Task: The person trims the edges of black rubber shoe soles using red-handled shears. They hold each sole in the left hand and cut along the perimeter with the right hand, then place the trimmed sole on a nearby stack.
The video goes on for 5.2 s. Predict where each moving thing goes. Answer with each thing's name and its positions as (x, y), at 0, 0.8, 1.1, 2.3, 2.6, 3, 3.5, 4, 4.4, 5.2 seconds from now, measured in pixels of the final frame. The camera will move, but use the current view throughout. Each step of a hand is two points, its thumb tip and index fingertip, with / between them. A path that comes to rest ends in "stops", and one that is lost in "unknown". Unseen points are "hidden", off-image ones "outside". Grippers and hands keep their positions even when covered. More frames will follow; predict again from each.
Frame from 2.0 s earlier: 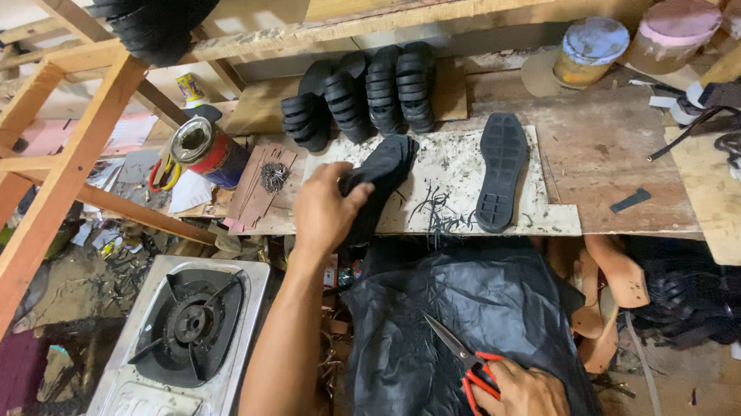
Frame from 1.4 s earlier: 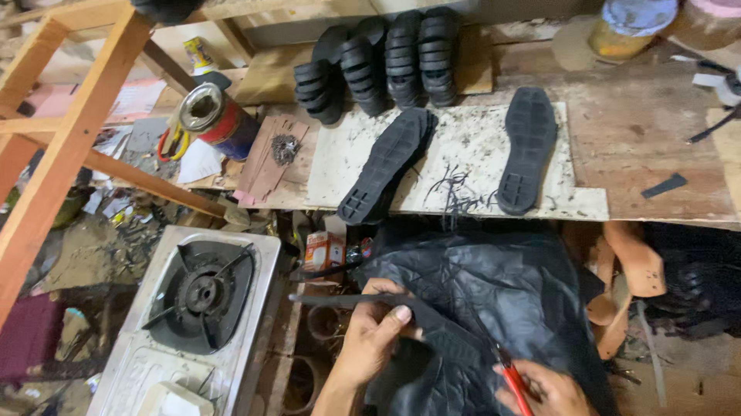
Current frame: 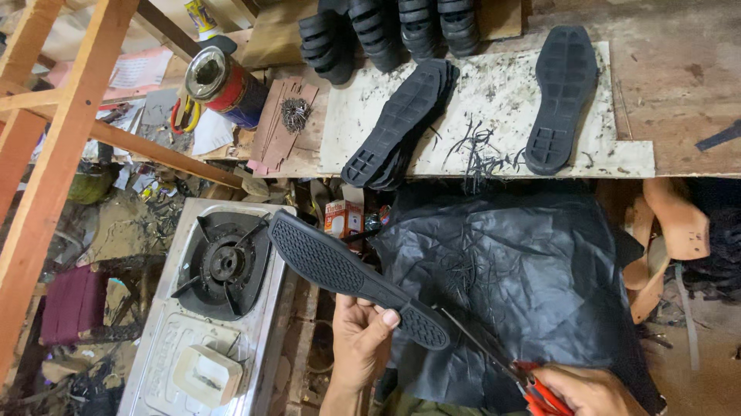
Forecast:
red-handled shears: (513, 372) (516, 368) (507, 373) (493, 353) (496, 354) (499, 358) (511, 351) (513, 371) (519, 383) (530, 367)
black rubber shoe sole: (357, 281) (380, 281) (400, 294) (445, 332) (449, 337) (449, 343) (437, 344) (432, 367) (428, 371) (418, 348)
left hand: (393, 315)/(368, 268) (408, 323)/(390, 278) (428, 336)/(415, 289) (439, 330)/(430, 289) (440, 337)/(433, 295) (439, 344)/(435, 307) (411, 323)/(419, 297) (418, 354)/(425, 341) (409, 372)/(417, 364) (406, 341)/(413, 332)
right hand: (539, 405)/(524, 373) (533, 415)/(520, 368) outside/(518, 377) (498, 391)/(498, 354) (496, 404)/(506, 348) (497, 411)/(505, 351) (513, 405)/(511, 349) outside/(521, 357) (544, 415)/(540, 368) (547, 398)/(535, 363)

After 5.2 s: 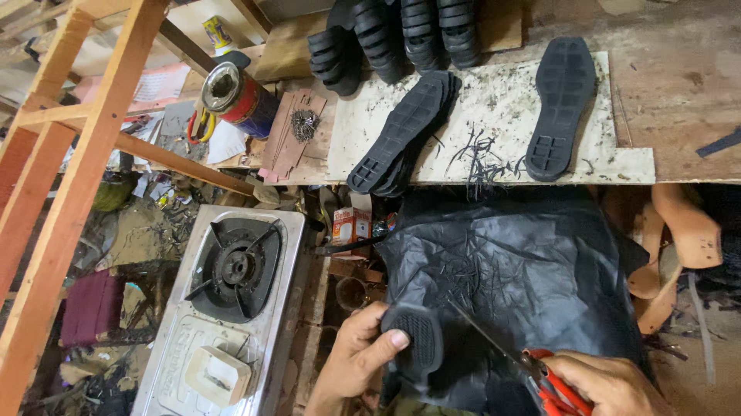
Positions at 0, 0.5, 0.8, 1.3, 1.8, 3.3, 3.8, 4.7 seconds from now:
red-handled shears: (529, 369) (518, 369) (527, 349) (576, 317) (509, 345) (507, 371) (506, 371) (496, 369)
black rubber shoe sole: (415, 344) (419, 344) (465, 378) (501, 345) (380, 285) (378, 305) (388, 311) (402, 321)
left hand: (403, 337)/(410, 329) (405, 334)/(414, 327) (448, 378)/(458, 361) (479, 388)/(498, 316) (400, 310)/(379, 271) (399, 335)/(387, 298) (398, 344)/(398, 306) (411, 339)/(404, 313)
right hand: (546, 399)/(535, 365) (534, 402)/(524, 363) (521, 398)/(514, 364) (537, 364)/(525, 337) (507, 395)/(518, 335) outside/(508, 363) outside/(510, 366) outside/(500, 356)

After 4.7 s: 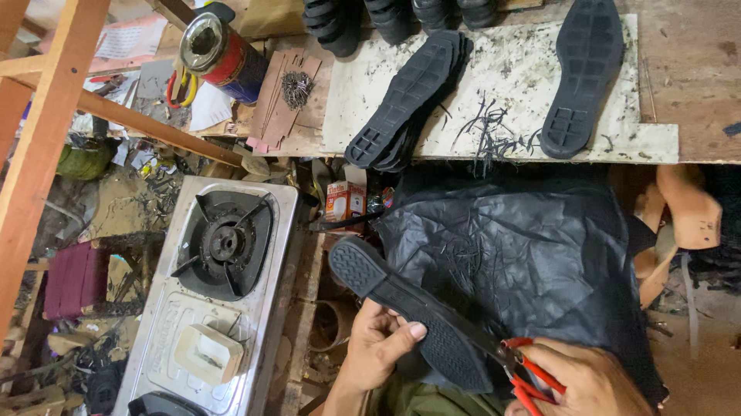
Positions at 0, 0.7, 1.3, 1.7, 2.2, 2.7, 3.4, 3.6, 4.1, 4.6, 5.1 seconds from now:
red-handled shears: (506, 358) (500, 361) (497, 362) (506, 357) (505, 363) (489, 356) (487, 353) (486, 355) (493, 355) (496, 353) (510, 347)
black rubber shoe sole: (410, 310) (418, 317) (430, 328) (423, 324) (420, 318) (441, 340) (444, 343) (442, 343) (441, 346) (437, 338) (435, 332)
left hand: (420, 329)/(411, 301) (410, 313)/(407, 288) (429, 330)/(424, 291) (418, 319)/(415, 289) (382, 287)/(393, 261) (414, 310)/(425, 287) (416, 313)/(429, 287) (416, 312)/(429, 289) (414, 315)/(428, 293) (413, 310)/(427, 284) (399, 298)/(419, 279)
right hand: (513, 408)/(509, 345) (505, 406)/(506, 357) (501, 410)/(502, 354) (506, 397)/(501, 365) (513, 404)/(508, 372) (496, 395)/(501, 342) (498, 384)/(501, 337) (490, 377)/(497, 337) (491, 394)/(496, 350) (496, 394)/(499, 343) (507, 393)/(515, 354)

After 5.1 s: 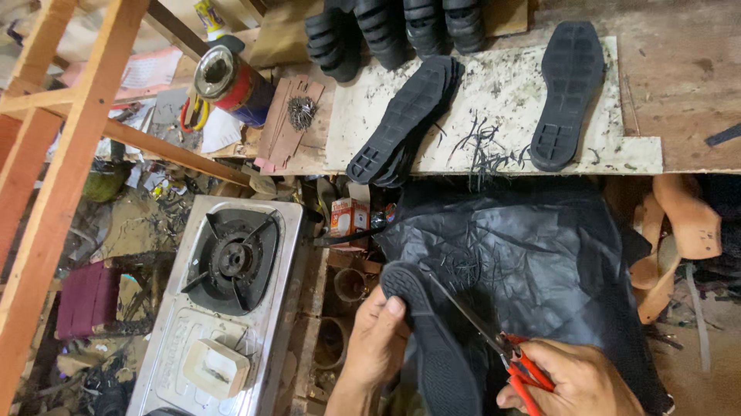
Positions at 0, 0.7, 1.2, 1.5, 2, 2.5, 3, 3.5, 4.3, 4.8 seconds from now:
red-handled shears: (506, 351) (516, 360) (535, 373) (536, 382) (538, 350) (490, 340) (544, 327) (567, 322) (558, 316) (548, 316)
black rubber shoe sole: (430, 335) (432, 338) (424, 354) (433, 360) (413, 329) (431, 319) (422, 311) (574, 87) stops
black rubber shoe sole: (401, 118) (401, 118) (401, 118) (401, 118) (401, 118) (401, 118) (401, 118) (401, 118) (429, 96) (424, 173)
left hand: (395, 302)/(414, 284) (422, 338)/(434, 313) (421, 359)/(434, 333) (429, 365)/(438, 338) (403, 326)/(405, 283) (385, 299)/(365, 260) (409, 292)/(400, 263) (569, 159)/(580, 125) (444, 118)/(427, 93) (414, 191)/(425, 195)
right hand: (504, 397)/(511, 358) (522, 415)/(518, 348) outside/(550, 371) outside/(555, 387) (538, 400)/(541, 357) (495, 383)/(507, 339) (537, 356)/(539, 335) (548, 341)/(558, 329) (541, 336)/(553, 320) (535, 340)/(545, 327)

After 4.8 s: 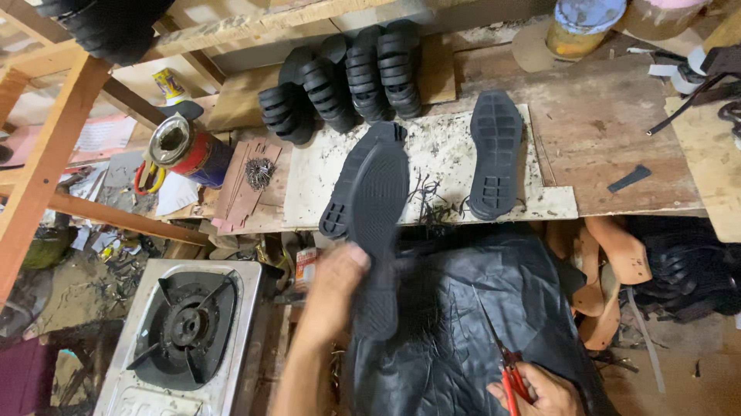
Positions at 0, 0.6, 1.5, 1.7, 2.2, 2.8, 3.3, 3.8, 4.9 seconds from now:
red-handled shears: (506, 359) (487, 405) (481, 413) outside outside (482, 414) (481, 408) (475, 400) (459, 391)
black rubber shoe sole: (376, 231) (344, 317) (376, 334) (380, 336) (390, 346) (416, 353) (417, 357) (411, 358) (408, 381)
left hand: (363, 256)/(375, 257) (364, 347)/(359, 322) (390, 370)/(383, 344) (373, 361)/(378, 340) (384, 360)/(380, 327) (400, 365)/(398, 325) (404, 359)/(408, 333) (377, 352)/(374, 318) (392, 380)/(395, 350)
right hand: (497, 386)/(505, 371) outside/(481, 402) outside/(488, 414) outside outside outside/(478, 412) outside/(475, 398) outside outside/(465, 386)

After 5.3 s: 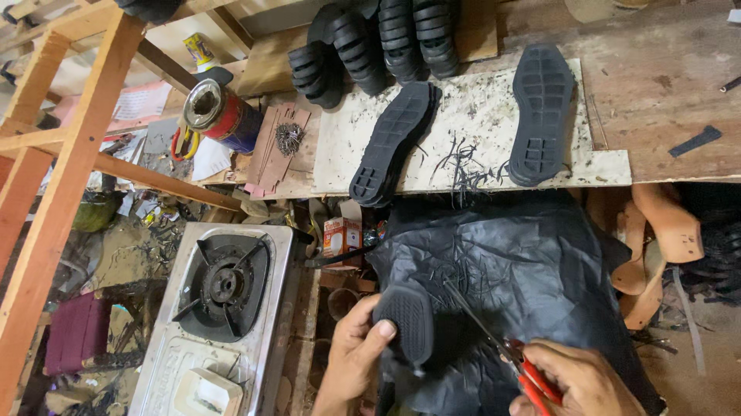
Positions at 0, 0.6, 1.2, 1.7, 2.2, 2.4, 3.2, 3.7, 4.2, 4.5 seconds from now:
red-handled shears: (513, 357) (508, 373) (522, 364) (501, 323) (492, 359) (485, 356) (488, 365) (490, 368) stops
black rubber shoe sole: (408, 333) (419, 358) (429, 377) (446, 356) (355, 313) (374, 313) (368, 317) stops
left hand: (391, 325)/(398, 301) (400, 354)/(414, 337) (409, 369)/(425, 349) (451, 395)/(487, 374) (382, 333)/(370, 302) (388, 336)/(378, 304) (386, 340)/(376, 309) (384, 339)/(371, 306) (386, 343)/(377, 312) (388, 347)/(375, 308)
right hand: (516, 407)/(513, 358) outside/(513, 364) (527, 408)/(528, 380) (486, 366)/(488, 345) (490, 407)/(494, 346) (493, 407)/(493, 353) (493, 413)/(494, 354) outside/(494, 358) outside/(495, 356) outside/(498, 359)

